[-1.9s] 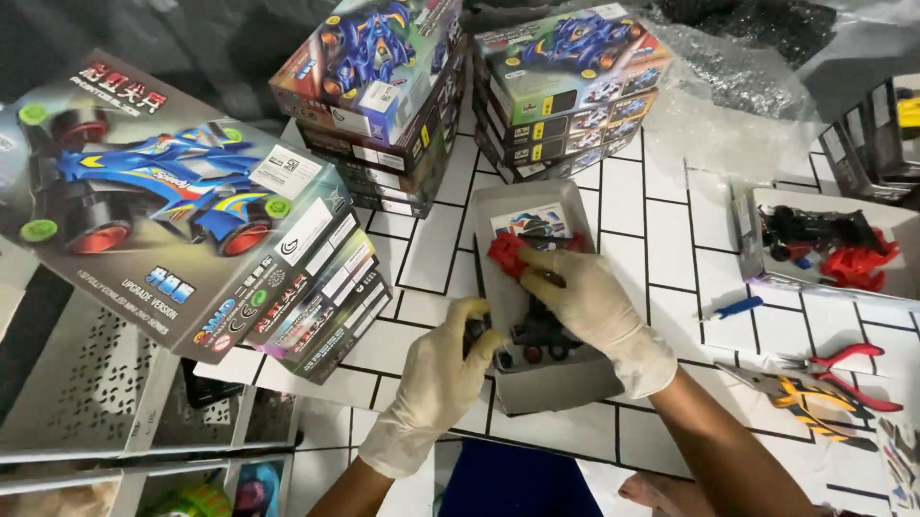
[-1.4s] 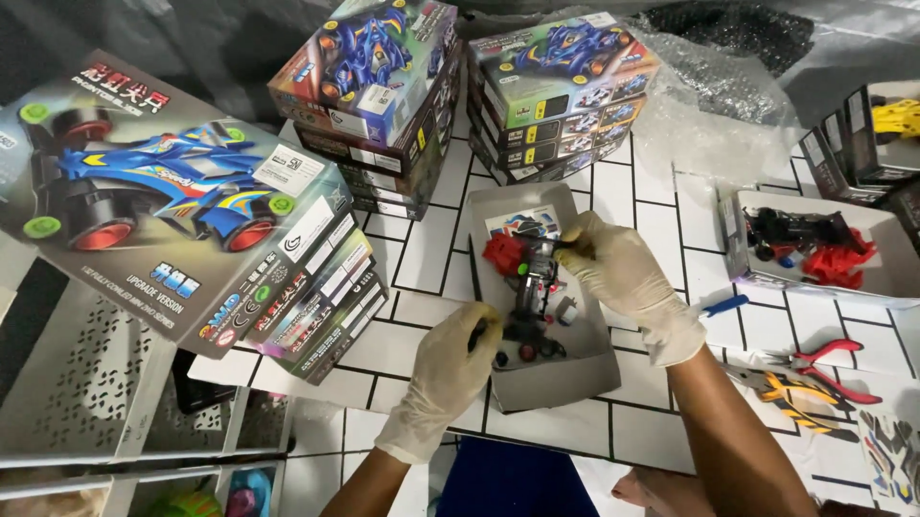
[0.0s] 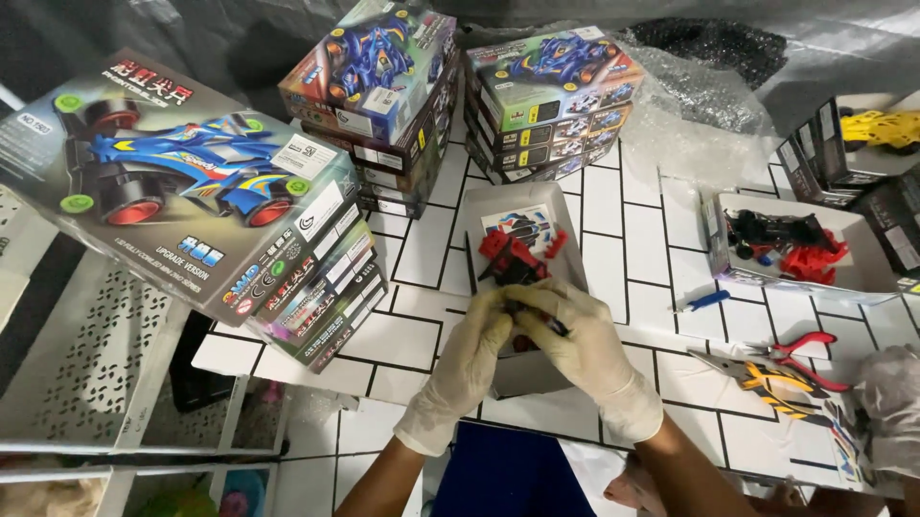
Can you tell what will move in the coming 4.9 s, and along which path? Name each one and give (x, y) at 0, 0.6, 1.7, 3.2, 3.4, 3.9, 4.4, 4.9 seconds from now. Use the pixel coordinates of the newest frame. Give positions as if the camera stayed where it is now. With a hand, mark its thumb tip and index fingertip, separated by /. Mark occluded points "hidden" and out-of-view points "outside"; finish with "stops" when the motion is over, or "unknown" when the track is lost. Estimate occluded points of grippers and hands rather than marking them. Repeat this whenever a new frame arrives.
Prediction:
black toy car chassis: (526, 280) (526, 280) (526, 280) (526, 280) (526, 280) (526, 280) (537, 287) (519, 301)
small black plastic part: (515, 309) (515, 314) (511, 332) (512, 321) (514, 323) (501, 345) (492, 341) hidden
left hand: (516, 312)/(519, 295) (511, 315)/(516, 314) (488, 317)/(507, 283) (510, 330)/(507, 326) (517, 331)/(512, 326) (516, 340)/(503, 326) (510, 328)/(498, 317) (520, 310)/(513, 305)
right hand: (515, 315)/(511, 303) (531, 318)/(534, 320) (507, 342)/(505, 319) (527, 327)/(523, 312) (530, 331)/(529, 315) (524, 335)/(510, 324) (554, 298)/(563, 283) (536, 317)/(554, 303)

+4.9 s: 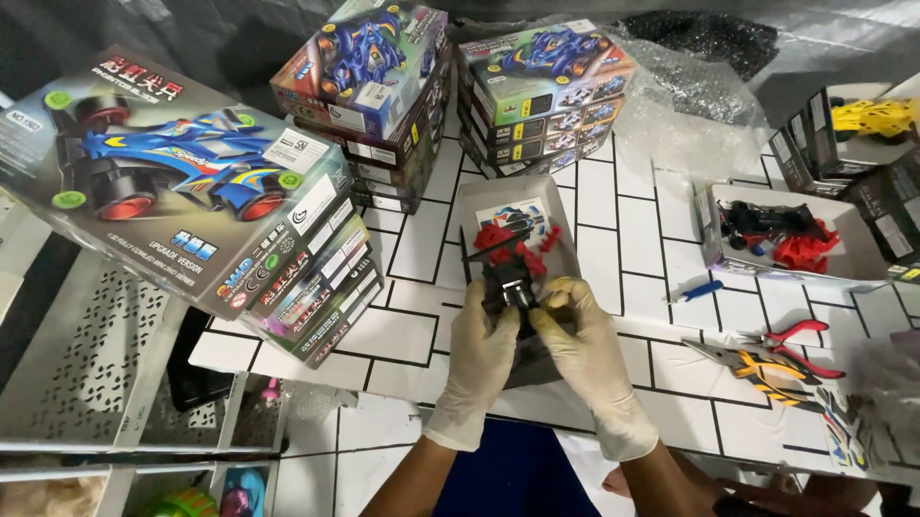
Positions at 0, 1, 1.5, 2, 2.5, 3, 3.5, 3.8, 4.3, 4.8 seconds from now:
black toy car chassis: (512, 293) (532, 338) (536, 346) (531, 359) (530, 364) (533, 372) (534, 373) (536, 375) (536, 371) (538, 363)
left hand: (515, 304)/(507, 298) (523, 332)/(528, 323) (528, 344)/(532, 325) (521, 354)/(529, 326) (525, 357)/(522, 331) (517, 363)/(522, 339) (525, 367)/(523, 336) (526, 367)/(520, 335) (533, 368)/(522, 335) (534, 371)/(520, 331)
right hand: (530, 311)/(548, 296) (539, 317)/(542, 320) (545, 324)/(548, 314) (542, 341)/(538, 334) (541, 348)/(542, 329) (548, 359)/(546, 331) (554, 353)/(537, 320) (555, 355)/(536, 332) (564, 345)/(536, 325) (562, 355)/(560, 335)

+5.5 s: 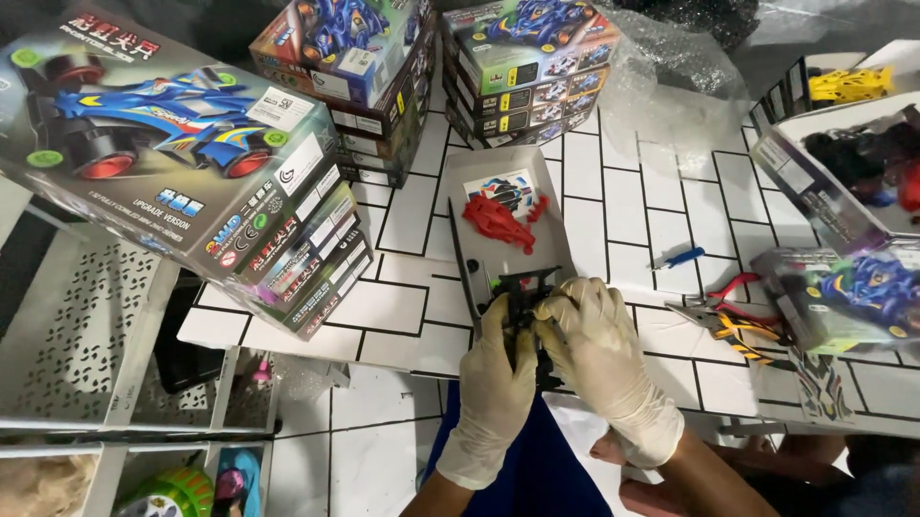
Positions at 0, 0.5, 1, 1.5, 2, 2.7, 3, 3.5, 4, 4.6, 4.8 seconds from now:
black toy car chassis: (526, 323) (525, 322) (522, 316) (522, 319) (518, 330) (519, 334) (521, 333) (524, 336) (525, 341) (497, 310) (497, 302)
left hand: (524, 333)/(508, 296) (526, 332)/(510, 293) (520, 329)/(505, 289) (521, 333)/(507, 293) (504, 328)/(504, 316) (508, 331)/(501, 307) (511, 333)/(502, 306) (512, 334)/(504, 309) (518, 336)/(512, 313) (488, 317)/(472, 295) (497, 316)/(479, 297)
right hand: (547, 328)/(557, 307) (557, 314)/(556, 305) (537, 322)/(545, 314) (536, 318)/(541, 310) (557, 307)/(556, 291) (533, 323)/(517, 301) (551, 334)/(526, 305) (550, 333)/(540, 308) (544, 292)/(545, 285) (535, 338)/(533, 315) (540, 326)/(543, 314)

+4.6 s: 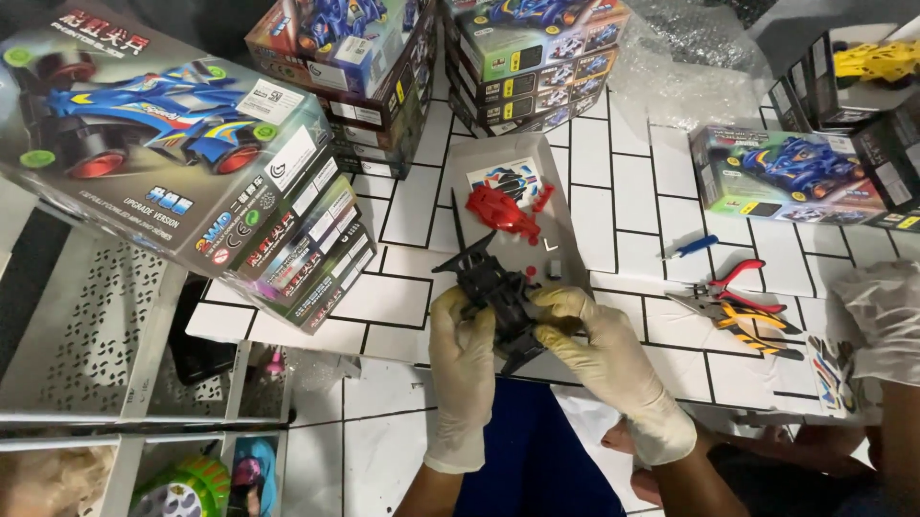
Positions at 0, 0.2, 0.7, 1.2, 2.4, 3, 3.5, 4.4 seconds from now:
black toy car chassis: (500, 303) (500, 295) (504, 306) (525, 324) (529, 294) (514, 278) (512, 257) (510, 220)
left hand: (491, 311)/(474, 288) (499, 309)/(482, 290) (529, 328)/(508, 290) (495, 318)/(516, 291) (548, 308)/(521, 260) (525, 287)/(508, 242) (513, 272)/(505, 231) (503, 225)/(488, 194)
right hand: (539, 331)/(536, 308) (544, 319)/(547, 307) (535, 314)/(540, 265) (559, 306)/(539, 292) (529, 274)/(531, 258) (557, 251)/(544, 243) (574, 256)/(550, 246) (564, 248)/(562, 242)

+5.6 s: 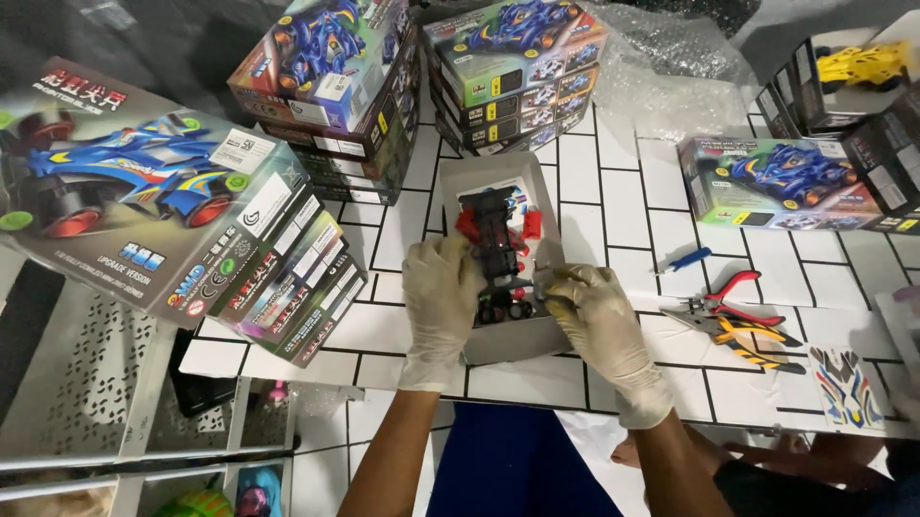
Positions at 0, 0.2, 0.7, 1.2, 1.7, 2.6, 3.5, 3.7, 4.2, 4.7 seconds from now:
black toy car chassis: (494, 241) (499, 231) (499, 231) (477, 204) (506, 223) (535, 207) (516, 240) (519, 233) stops
red toy car body shell: (492, 231) (492, 231) (492, 231) (492, 231) (492, 231) (472, 223) (504, 238) stops
left hand: (469, 256)/(464, 246) (491, 279)/(478, 266) (504, 263)/(474, 241) (477, 221)/(454, 221) (474, 253)/(467, 215) (455, 245)/(416, 196) (513, 311)/(503, 273) (488, 283)/(486, 263) (499, 293)/(488, 277) (485, 281)/(476, 260)
right hand: (546, 296)/(546, 294) (563, 302)/(553, 297) (543, 307)/(542, 291) (545, 302)/(545, 289) (549, 294)/(550, 284) (544, 258)/(556, 241) (541, 261)/(550, 254) stops

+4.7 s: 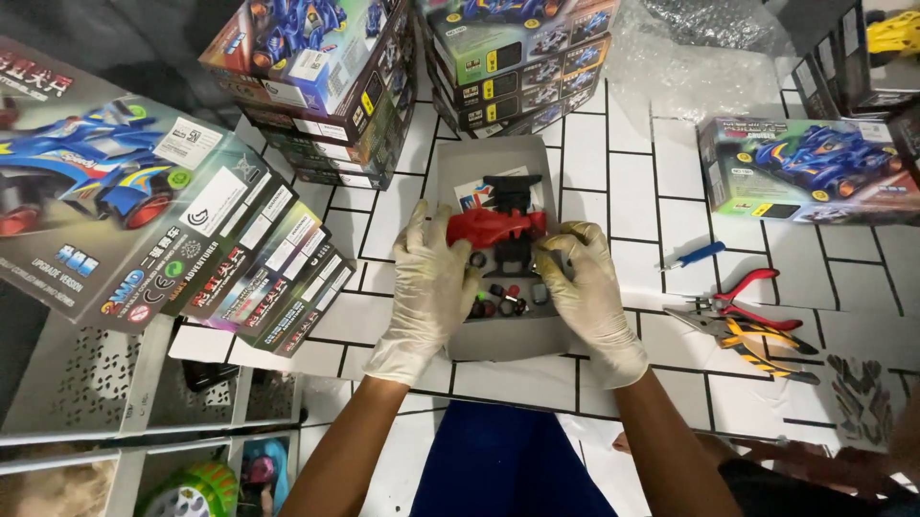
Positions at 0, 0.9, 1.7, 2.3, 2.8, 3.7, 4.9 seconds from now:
black toy car chassis: (512, 224) (482, 234) hidden hidden hidden hidden hidden
red toy car body shell: (494, 227) (463, 239) (447, 291) hidden hidden hidden hidden
gray cardboard box tray: (499, 248) (459, 230) (472, 289) (473, 366) (486, 374) (498, 367) (502, 360)
box lid with white race car picture: hidden (523, 306) (497, 237) (488, 273) (488, 281) (496, 274) (492, 271)
left hand: (474, 274)/(465, 252) (392, 249)/(386, 243) (445, 302)/(432, 286) (413, 311)/(430, 288) (441, 384)/(422, 313) (443, 369)/(436, 327) (459, 367)/(450, 318)
right hand: (539, 257)/(543, 250) (555, 261)/(568, 240) (517, 355)/(539, 248) (489, 375)/(489, 307) (519, 368)/(523, 310) (526, 364)/(560, 312) (536, 353)/(555, 337)

